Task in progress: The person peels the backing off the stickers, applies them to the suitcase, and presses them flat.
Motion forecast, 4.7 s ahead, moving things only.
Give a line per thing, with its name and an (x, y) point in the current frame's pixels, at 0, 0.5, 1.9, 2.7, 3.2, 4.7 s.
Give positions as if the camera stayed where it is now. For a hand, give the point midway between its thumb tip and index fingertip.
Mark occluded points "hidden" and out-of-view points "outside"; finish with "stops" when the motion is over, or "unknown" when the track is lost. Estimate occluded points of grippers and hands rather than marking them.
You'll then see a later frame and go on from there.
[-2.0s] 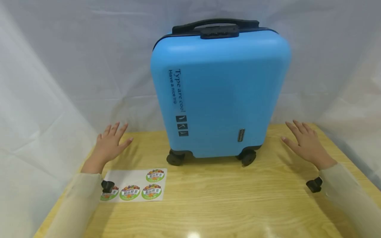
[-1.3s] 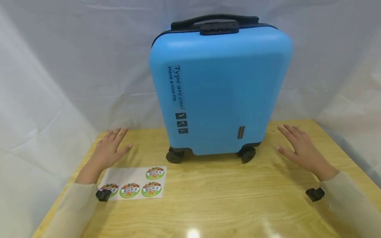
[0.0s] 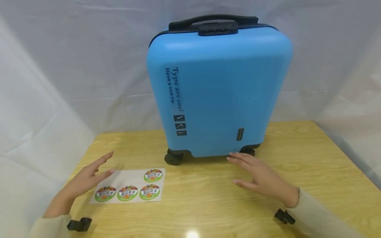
white sticker sheet: (129, 186) (129, 186) (129, 186) (129, 185) (131, 185) (140, 188)
round fruit sticker: (153, 175) (153, 175) (153, 175) (154, 176) (155, 176) (164, 178)
left hand: (112, 158) (110, 167) (109, 175) (110, 179) (111, 181) (121, 182)
right hand: (223, 168) (192, 176) (150, 185) (153, 188) (155, 188) (162, 188)

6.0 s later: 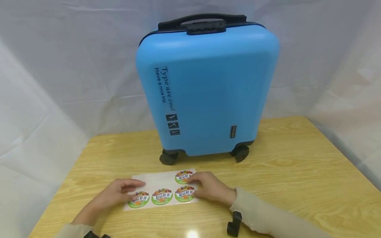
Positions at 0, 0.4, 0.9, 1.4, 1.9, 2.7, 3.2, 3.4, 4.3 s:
white sticker sheet: (162, 189) (175, 190) (185, 190) (193, 190) (197, 191) (205, 193) stops
round fruit sticker: (185, 177) (197, 176) (207, 178) (214, 179) (219, 179) (225, 181) stops
left hand: (139, 187) (150, 189) (160, 189) (167, 188) (172, 188) (180, 192) (178, 188) (180, 185) (193, 171)
right hand: (184, 186) (196, 186) (207, 187) (215, 188) (220, 189) (227, 190) (227, 191) (227, 190) (222, 182)

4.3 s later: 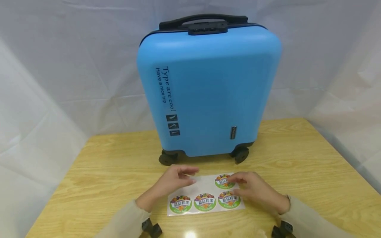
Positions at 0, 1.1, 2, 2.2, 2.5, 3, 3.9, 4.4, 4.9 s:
left hand: (192, 172) (207, 174) (208, 173) (208, 174) (208, 175) (208, 177) stops
right hand: (222, 184) (215, 178) (215, 179) stops

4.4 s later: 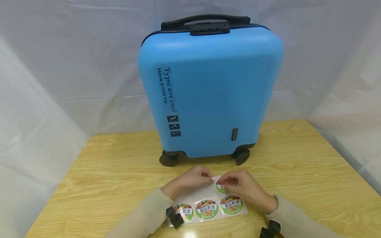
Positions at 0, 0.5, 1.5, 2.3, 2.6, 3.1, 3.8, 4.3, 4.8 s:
right hand: (214, 182) (214, 182) (213, 184) (214, 185) (214, 184) (216, 184) (219, 185) (223, 186) (226, 185)

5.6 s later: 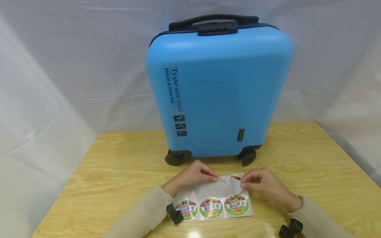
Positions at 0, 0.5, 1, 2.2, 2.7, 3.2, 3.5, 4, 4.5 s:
round fruit sticker: (236, 184) (237, 184) (239, 184) (244, 182) (246, 181) (248, 178) (246, 177) (240, 173) (235, 169)
left hand: (212, 177) (212, 177) (212, 177) (212, 176) (211, 175) (211, 175) (211, 175) (210, 172) (212, 168)
right hand: (234, 182) (237, 180) (239, 179) (245, 175) (247, 173) (250, 172) (250, 171) (244, 169) (239, 168)

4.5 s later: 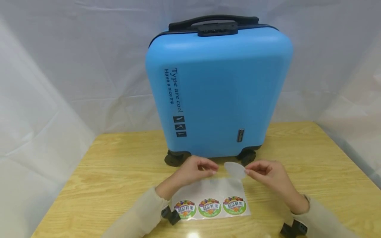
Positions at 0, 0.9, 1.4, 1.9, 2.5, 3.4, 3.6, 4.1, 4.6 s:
round fruit sticker: (235, 170) (228, 169) (226, 169) (228, 172) (228, 172) (224, 169) (224, 168) (222, 158) (222, 149)
left hand: (211, 169) (221, 169) (219, 167) (218, 169) (214, 168) (210, 165) (210, 163) (206, 155) (204, 148)
right hand: (238, 169) (229, 171) (222, 173) (219, 176) (223, 171) (229, 163) (229, 162) (229, 157) (227, 147)

